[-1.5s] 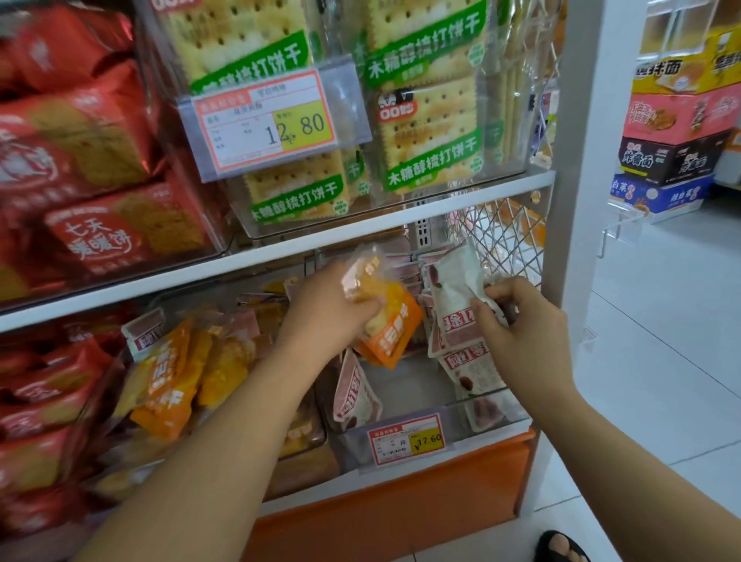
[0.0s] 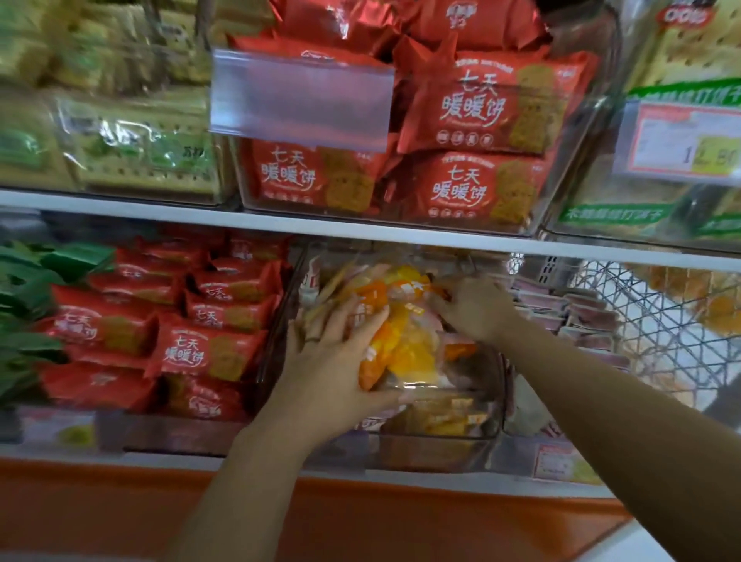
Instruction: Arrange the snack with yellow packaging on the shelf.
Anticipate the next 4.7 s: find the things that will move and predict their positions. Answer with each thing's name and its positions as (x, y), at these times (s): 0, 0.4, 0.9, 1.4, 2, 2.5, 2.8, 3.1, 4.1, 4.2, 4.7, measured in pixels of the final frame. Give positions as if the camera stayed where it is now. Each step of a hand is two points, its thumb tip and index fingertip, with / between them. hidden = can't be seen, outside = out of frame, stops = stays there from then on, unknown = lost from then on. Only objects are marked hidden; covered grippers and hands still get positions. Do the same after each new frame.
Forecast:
orange-yellow dried mango packet: (380, 338) (370, 338) (370, 338) (322, 350) (330, 356) (307, 364) (302, 366) (350, 359) (325, 366) (325, 366) (311, 361)
white and pink bayberry packet: hidden (367, 417) (344, 381) (551, 337) hidden hidden hidden hidden hidden hidden hidden
white and pink bayberry packet: hidden hidden hidden hidden (474, 292) (468, 291) (465, 290) (461, 289) (530, 322) (539, 340) hidden
left hand: (414, 394)/(386, 295) (372, 410)/(371, 396) (333, 333)/(343, 349) (437, 339)/(438, 306) (459, 357)/(452, 316) (442, 351)/(425, 318) (440, 352)/(426, 323) (377, 277)/(364, 264) (591, 390)/(612, 333) (597, 416)/(616, 367) (470, 353)/(469, 320)
right hand: (425, 292)/(429, 286) (446, 309)/(440, 291) (400, 405)/(394, 330) (543, 332)/(548, 317) (456, 300)/(457, 268) (478, 282)/(476, 288) (448, 287)/(464, 304) (476, 275)/(481, 290) (615, 356)/(622, 344) (633, 357)/(635, 341) (509, 325)/(499, 314)

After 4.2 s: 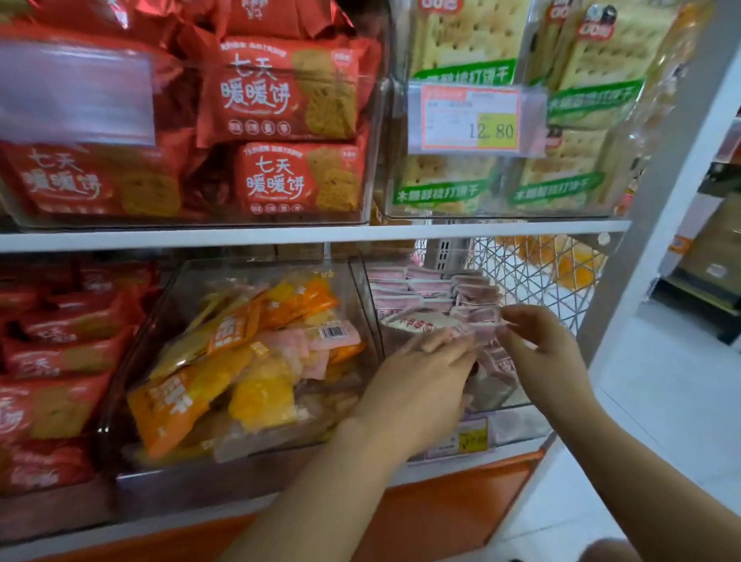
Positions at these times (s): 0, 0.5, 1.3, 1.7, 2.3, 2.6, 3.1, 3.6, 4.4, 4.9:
orange-yellow dried mango packet: (189, 394) (170, 392) hidden hidden hidden hidden hidden hidden hidden hidden
yellow dried fruit packet with pink end: hidden hidden (194, 297) (183, 305) (194, 305) (192, 307) (198, 316) (172, 292) (110, 298) (174, 325)
bunch of white and pink bayberry packets: hidden hidden hidden (170, 387) (170, 387) (184, 384) (181, 395) (170, 387) (192, 331) (285, 317)
left hand: (472, 385)/(484, 336) (341, 349)/(344, 316) (189, 325)/(201, 261) (181, 320)/(166, 245) (178, 331)/(204, 312) (171, 343)/(201, 311) (169, 350)/(201, 320) (143, 321)/(172, 289) (98, 311)/(98, 288) (144, 323)/(143, 296)
right hand: (498, 325)/(499, 309) (382, 314)/(369, 305) (310, 359)/(287, 308) (217, 417)/(191, 337) (299, 409)/(265, 344) (199, 388)/(211, 358) (190, 393)/(258, 384) (227, 371)/(248, 380) (268, 302)/(266, 328) (340, 294)/(336, 300)

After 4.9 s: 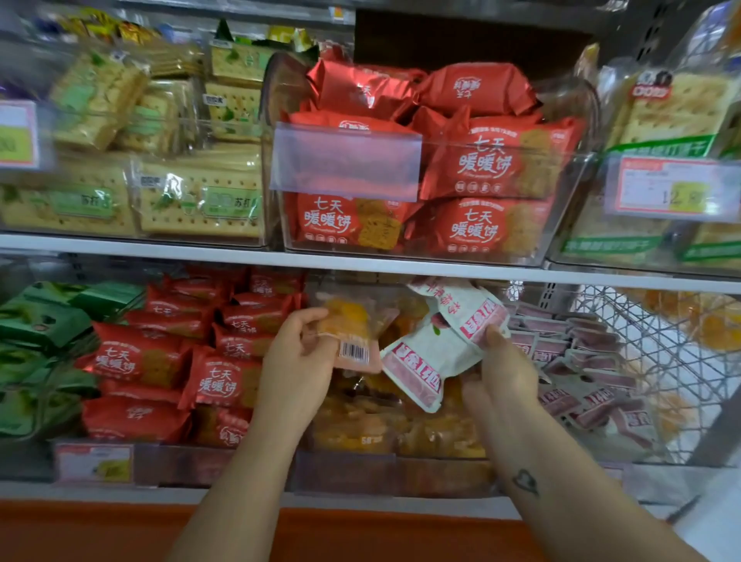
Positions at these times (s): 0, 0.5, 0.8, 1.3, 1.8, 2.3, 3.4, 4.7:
yellow dried fruit packet with pink end: (351, 331) (424, 380) (438, 383) (400, 380) hidden hidden hidden hidden
bunch of white and pink bayberry packets: (443, 338) (590, 363) (581, 370) hidden hidden hidden hidden hidden
bunch of yellow dried fruit packets: hidden hidden hidden hidden (381, 359) (359, 330) (391, 353) (397, 345)
left hand: (329, 327)/(331, 305) (444, 375)/(437, 348) (458, 376)/(451, 349) (426, 391)/(425, 365) (365, 367)/(359, 347) (337, 302)/(348, 302) (353, 390)/(365, 396) (351, 357)/(353, 341)
right hand: (479, 323)/(477, 329) (621, 352)/(615, 360) (586, 362)/(631, 327) (499, 358)/(494, 314) (409, 395)/(413, 382) (364, 323)/(372, 331) (396, 370)/(382, 351) (404, 353)/(384, 331)

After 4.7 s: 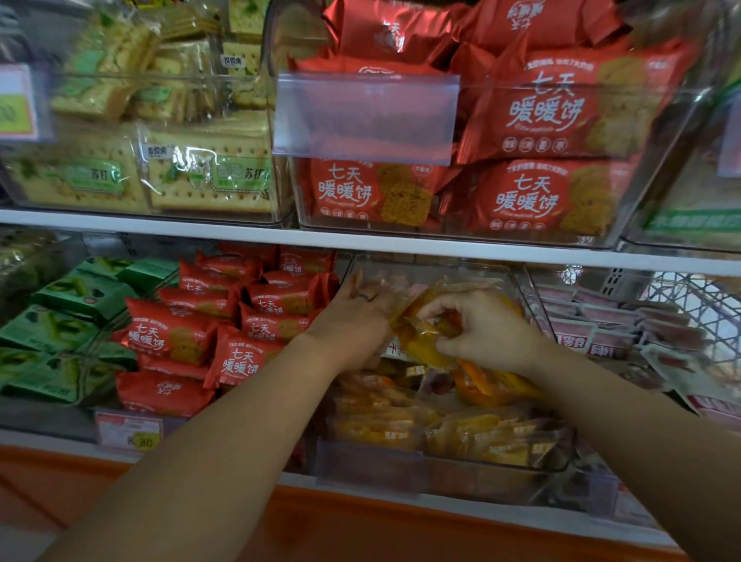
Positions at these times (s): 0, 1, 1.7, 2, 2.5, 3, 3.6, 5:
white and pink bayberry packet: (395, 348) (393, 349) (396, 342) (446, 366) (648, 342) (704, 389) (704, 389) hidden
bunch of orange-yellow dried fruit packets: hidden hidden hidden hidden (502, 362) (493, 359) (461, 353) (440, 318)
left hand: (378, 343)/(382, 325) (384, 342)/(398, 328) (364, 297)/(371, 301) (416, 289)/(417, 298) (564, 408)/(555, 362) (498, 386)/(501, 356) (445, 383)/(445, 329) (415, 321)/(424, 296)
right hand: (436, 342)/(414, 317) (437, 344)/(415, 320) (435, 349)/(416, 326) (458, 355)/(451, 315) (661, 341)/(661, 321) (565, 374)/(544, 347) (495, 394)/(471, 349) (471, 369)/(469, 375)

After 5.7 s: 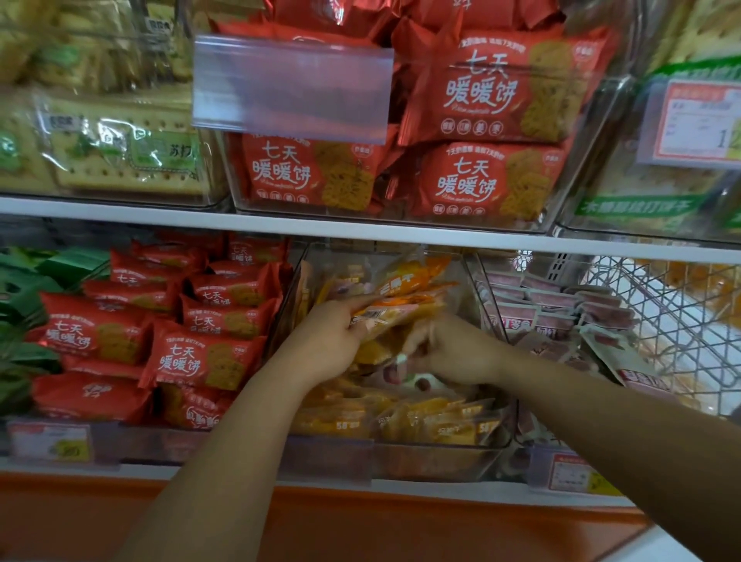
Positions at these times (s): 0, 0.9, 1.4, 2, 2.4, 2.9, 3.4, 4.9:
bunch of orange-yellow dried fruit packets: (396, 304) (394, 297) (361, 290) (358, 290) (356, 289) (349, 293) (335, 293) (331, 292)
white and pink bayberry packet: (411, 378) (552, 331) hidden hidden hidden hidden hidden hidden
orange-yellow dried mango packet: hidden (440, 349) (432, 347) (425, 331) (443, 373) stops
white and pink bayberry packet: hidden hidden hidden hidden hidden hidden (392, 288) (416, 331)
left hand: (369, 311)/(387, 283) (361, 297)/(360, 277) (329, 280)/(330, 264) (328, 291)/(324, 263) (321, 293)/(318, 266) (323, 296)/(312, 272) (309, 293)/(289, 263) (310, 290)/(284, 262)
right hand: (394, 366)/(397, 367) (576, 309)/(589, 286) (444, 381)/(415, 336) (451, 301)/(443, 301) (443, 334)/(418, 320) (405, 309)/(409, 321) (397, 313)/(394, 313) (452, 297)/(455, 310)

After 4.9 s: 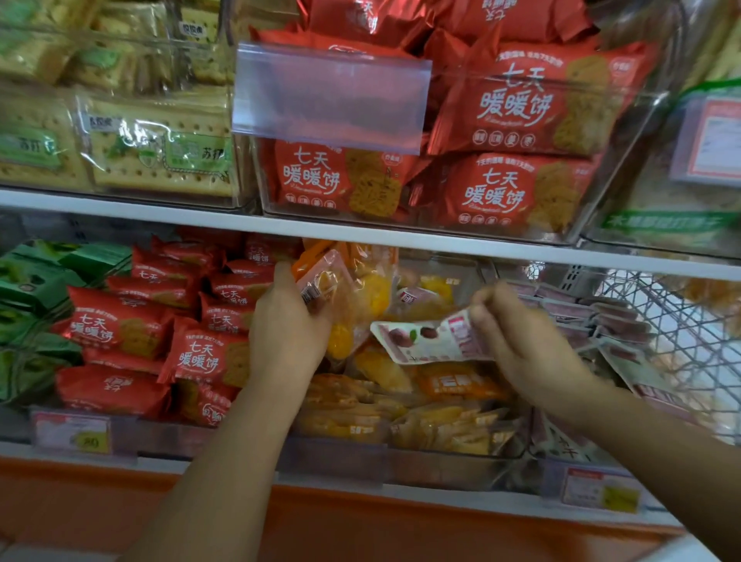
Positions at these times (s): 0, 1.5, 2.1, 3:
bunch of orange-yellow dried fruit packets: (347, 295) (359, 299) (355, 298) (425, 328)
white and pink bayberry packet: (434, 338) (418, 364) (405, 355) (566, 358)
white and pink bayberry packet: hidden (445, 309) (432, 298) (589, 340)
left hand: (327, 293)/(303, 264) (331, 301)/(308, 270) (331, 302)/(310, 276) (439, 370)/(450, 343)
right hand: (472, 306)/(474, 318) (441, 377)/(413, 347) (436, 361)/(420, 345) (612, 356)/(602, 361)

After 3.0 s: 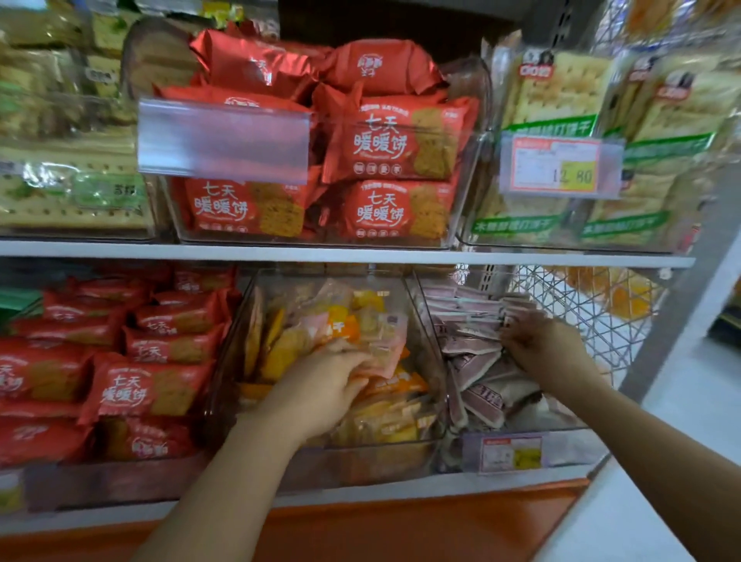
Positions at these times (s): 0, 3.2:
bunch of orange-yellow dried fruit packets: (353, 334) (313, 337)
left hand: (367, 370)/(377, 345) (311, 347)/(302, 345)
right hand: (510, 338)/(504, 344) (359, 392)/(338, 353)

